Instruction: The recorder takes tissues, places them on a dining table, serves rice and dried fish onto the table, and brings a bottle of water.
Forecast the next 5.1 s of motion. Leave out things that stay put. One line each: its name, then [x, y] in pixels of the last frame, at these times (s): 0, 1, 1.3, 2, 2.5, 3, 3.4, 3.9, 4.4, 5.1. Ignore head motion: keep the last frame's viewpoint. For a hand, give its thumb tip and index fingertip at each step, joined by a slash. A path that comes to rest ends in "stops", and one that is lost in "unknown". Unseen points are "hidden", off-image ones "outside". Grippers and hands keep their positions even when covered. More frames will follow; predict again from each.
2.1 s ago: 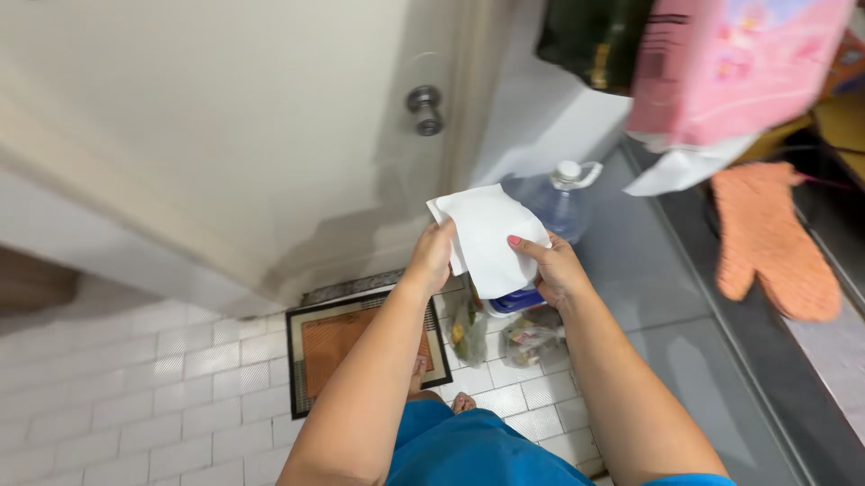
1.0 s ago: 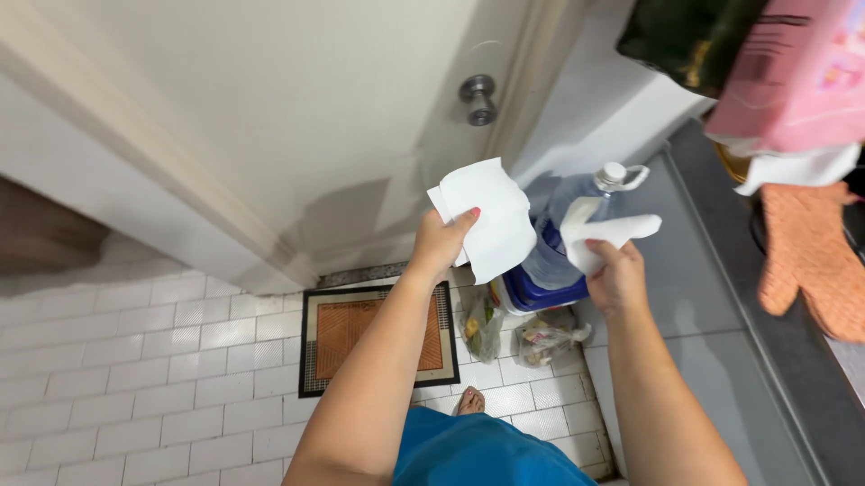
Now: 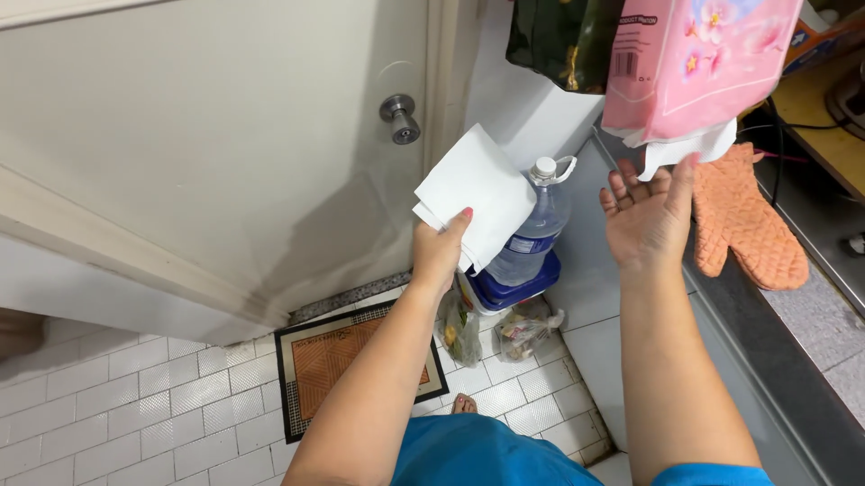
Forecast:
white paper tissue: [687, 149] [275, 242] [82, 436] outside hidden hidden hidden hidden hidden hidden
white paper tissue: [477, 192] [176, 273] outside outside hidden hidden hidden hidden hidden hidden
white paper tissue: [466, 209] [173, 283] outside outside hidden hidden hidden hidden hidden hidden
left hand: [468, 212]/[464, 203] [174, 291]/[170, 283] outside outside unknown
right hand: [698, 162]/[646, 161] [318, 267]/[311, 260] [50, 377]/[45, 375] unknown

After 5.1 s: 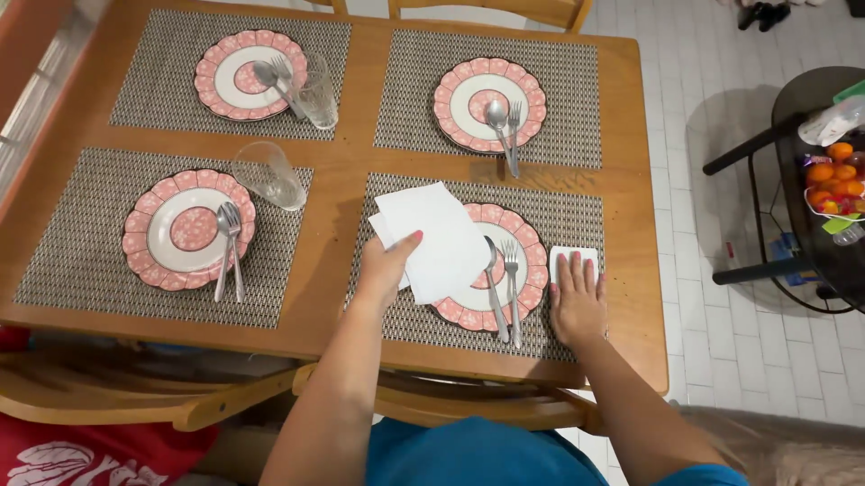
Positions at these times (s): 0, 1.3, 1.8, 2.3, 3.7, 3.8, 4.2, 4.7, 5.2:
white paper tissue: [574, 265] [557, 220] stops
white paper tissue: [435, 240] [468, 237] [507, 221] [593, 135] [580, 96] stops
white paper tissue: hidden hidden [438, 214] [438, 163] [388, 178] [382, 172] [412, 193] [378, 216] [375, 218]
white paper tissue: [419, 246] [409, 225] [416, 212] [422, 158] [309, 184] [305, 186] [304, 202] [297, 213] [234, 176]
left hand: [417, 235]/[418, 227] [414, 215]/[430, 224] [419, 203]/[431, 204] [402, 164]/[414, 163] [325, 188]/[331, 183] [336, 208]/[331, 189] [310, 216]/[315, 203] [292, 235]/[311, 220] [219, 186]/[251, 189]
right hand: [555, 285]/[562, 255] [509, 220]/[499, 212] [532, 211]/[529, 204] [605, 143]/[612, 147] [425, 170]/[421, 163] [424, 168]/[423, 162] [435, 180]/[441, 174] [404, 208]/[416, 212] [406, 214]/[412, 218]

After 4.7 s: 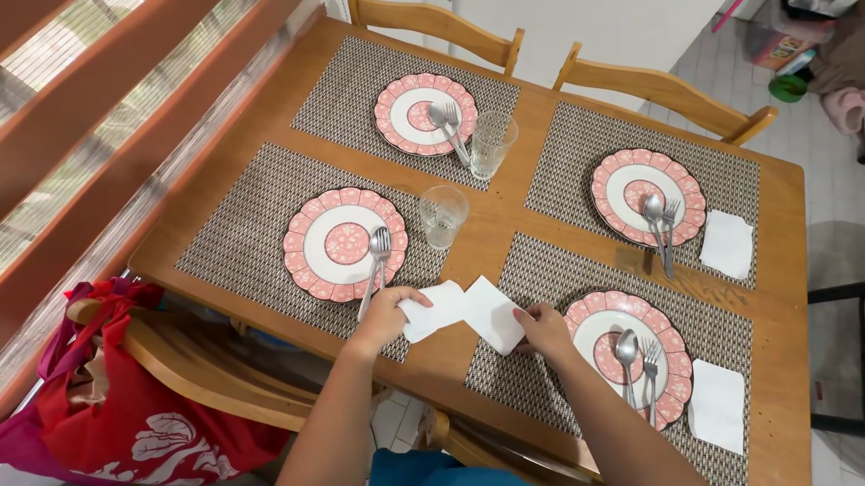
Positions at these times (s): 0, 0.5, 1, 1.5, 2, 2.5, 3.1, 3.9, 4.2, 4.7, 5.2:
white paper tissue: [492, 315] [488, 315] [489, 308] [492, 306] [519, 233] [412, 243] [255, 217] [234, 202] stops
white paper tissue: [432, 309] [396, 268] [425, 274] [428, 274] [433, 291] [433, 291] [426, 267] [331, 194] [320, 144] [314, 82] [327, 104]
left hand: [405, 314]/[429, 305] [360, 257]/[387, 265] [421, 304]/[414, 284] [425, 304]/[429, 277] [450, 251]/[442, 249] [395, 239]/[392, 226] [259, 233]/[242, 227] [334, 202]/[337, 215] [327, 171]/[320, 173] [311, 107]/[314, 94] [325, 121]/[324, 114]
right hand: [517, 311]/[524, 315] [515, 316]/[518, 320] [514, 314]/[518, 318] [517, 313]/[520, 317] [553, 244]/[549, 243] [477, 246]/[470, 253] [444, 271]/[467, 251] [366, 206]/[377, 197] [349, 151]/[368, 135] [363, 143]/[378, 120] [430, 163]/[442, 147]

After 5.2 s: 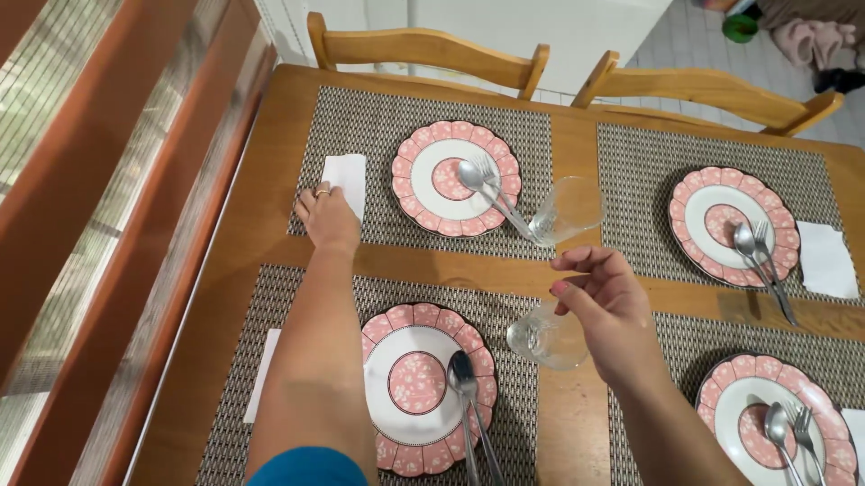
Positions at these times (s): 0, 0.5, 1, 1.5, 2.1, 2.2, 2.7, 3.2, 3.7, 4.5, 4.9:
left hand: [341, 202]/[337, 194] [485, 192]/[494, 179] [864, 357]/outside outside unknown
right hand: [561, 286]/[569, 261] [696, 285]/[691, 254] outside unknown

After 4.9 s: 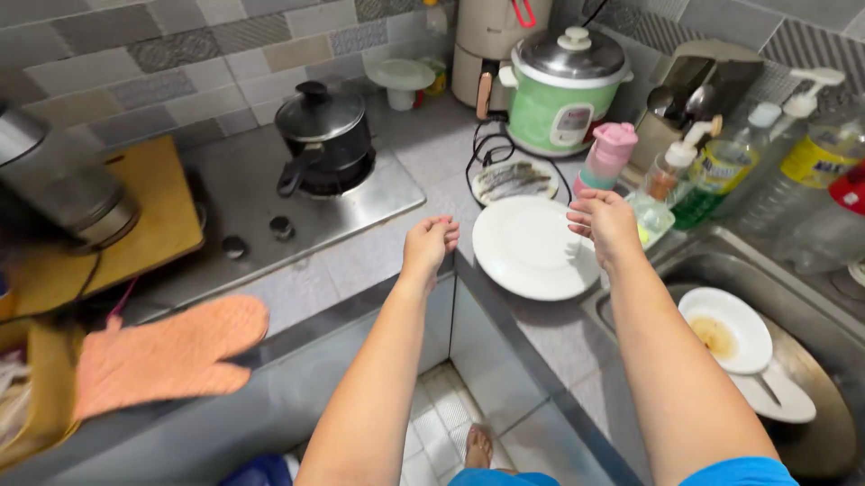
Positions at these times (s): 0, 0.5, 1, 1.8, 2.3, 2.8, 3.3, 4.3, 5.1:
small plate of dried fish: [515, 181] [515, 181] [494, 159] [468, 100] [616, 219] outside hidden hidden hidden
left hand: [442, 217]/[451, 212] [443, 177]/[447, 181] [456, 174]/[455, 178] [429, 125]/[431, 132] [580, 163]/[584, 195] outside unknown
right hand: [584, 197]/[582, 189] [549, 179]/[548, 180] [541, 190]/[537, 196] [531, 138]/[530, 138] [696, 283]/[695, 280] outside unknown

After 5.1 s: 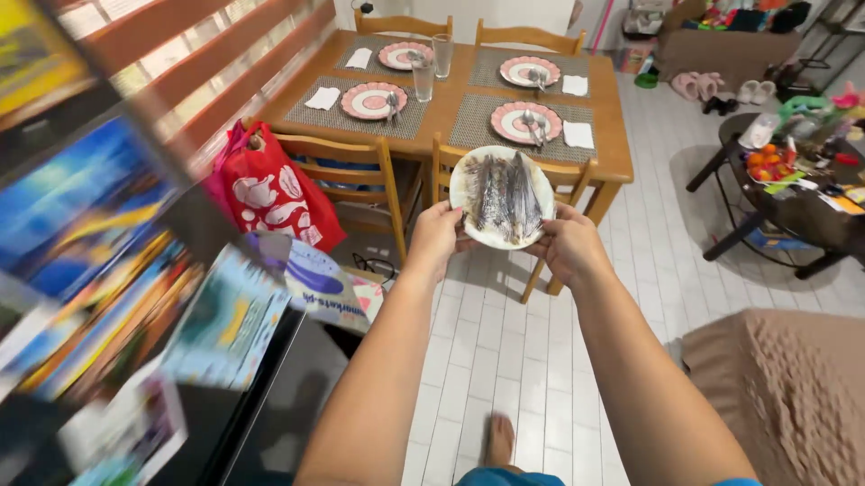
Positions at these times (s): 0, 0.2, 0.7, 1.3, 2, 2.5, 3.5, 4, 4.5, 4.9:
small plate of dried fish: [501, 197] [502, 134] [490, 85] [471, 102] [466, 111] [447, 104] [447, 104] hidden hidden hidden
left hand: [459, 204]/[473, 204] [464, 162]/[475, 157] [453, 109]/[467, 112] [445, 129]/[454, 136] [446, 150]/[435, 154] [444, 151]/[437, 155] [281, 239]/[271, 229] outside unknown
right hand: [545, 218]/[535, 201] [540, 164]/[530, 153] [517, 125]/[510, 115] [495, 144]/[494, 136] [489, 149]/[492, 145] [483, 133]/[490, 129] [316, 184]/[300, 183] outside outside unknown

